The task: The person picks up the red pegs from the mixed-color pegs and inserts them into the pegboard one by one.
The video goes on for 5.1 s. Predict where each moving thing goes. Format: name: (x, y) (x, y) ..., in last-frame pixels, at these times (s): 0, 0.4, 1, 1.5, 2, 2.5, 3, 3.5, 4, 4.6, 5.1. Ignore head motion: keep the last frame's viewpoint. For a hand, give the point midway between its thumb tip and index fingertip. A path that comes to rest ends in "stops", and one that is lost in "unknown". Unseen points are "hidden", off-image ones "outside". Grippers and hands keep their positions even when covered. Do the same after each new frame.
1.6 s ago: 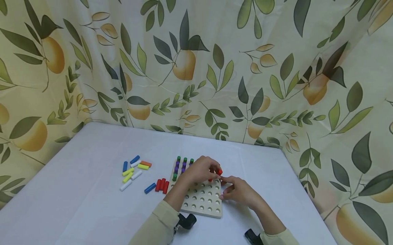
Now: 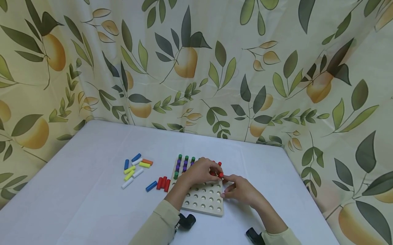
left hand: (228, 177) (229, 177) (229, 176) (229, 176) (228, 175) (228, 174) (221, 169) (195, 165) (172, 167) (166, 173) (169, 178)

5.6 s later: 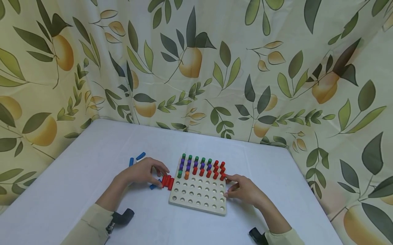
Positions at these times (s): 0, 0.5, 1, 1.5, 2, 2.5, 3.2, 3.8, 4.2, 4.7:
red peg: (164, 180) (164, 180) (164, 180) (162, 173) (162, 171) (162, 170) (165, 167) (173, 163) (181, 163) (190, 164)
blue peg: (155, 184) (155, 184) (155, 184) (150, 178) stops
left hand: (174, 180) (173, 180) (173, 181) (171, 176) (171, 173) (171, 172) (173, 169) (182, 165) (190, 165) (200, 166)

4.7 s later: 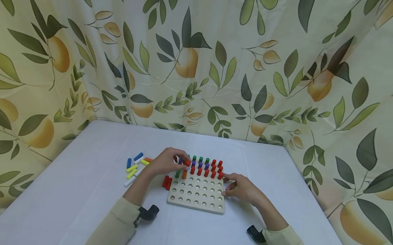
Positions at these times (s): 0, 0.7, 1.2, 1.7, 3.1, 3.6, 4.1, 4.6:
red peg: (187, 163) (197, 166) (198, 169) (198, 169) (191, 173) stops
left hand: (197, 165) (206, 168) (208, 171) (208, 171) (201, 175) stops

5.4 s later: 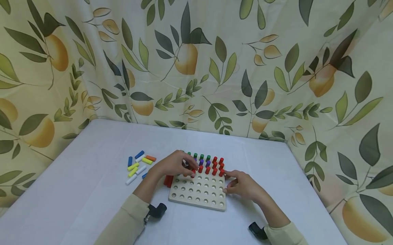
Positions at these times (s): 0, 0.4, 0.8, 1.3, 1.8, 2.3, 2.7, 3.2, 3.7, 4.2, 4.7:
red peg: (166, 180) (166, 180) (166, 180) (166, 180) (166, 180) (165, 177) (166, 176) (164, 175) (164, 170) (165, 164) (170, 161)
left hand: (203, 172) (202, 172) (200, 170) (186, 167) (173, 172) (174, 176) (175, 175) (174, 175) (174, 172) (174, 166) (179, 164)

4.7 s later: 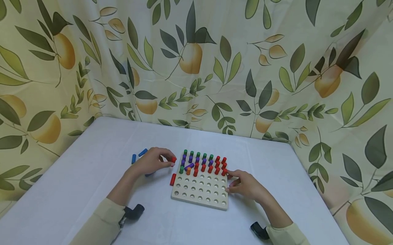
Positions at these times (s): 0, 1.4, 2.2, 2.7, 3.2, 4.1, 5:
red peg: (173, 160) (204, 166) (204, 171) (203, 171) (204, 171) (203, 173) (202, 175)
left hand: (182, 162) (212, 169) (211, 174) (211, 174) (212, 174) (211, 174) (201, 167)

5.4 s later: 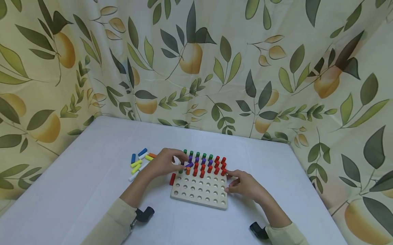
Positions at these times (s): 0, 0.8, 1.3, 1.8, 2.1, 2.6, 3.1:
left hand: (194, 164) (178, 173) (181, 177) stops

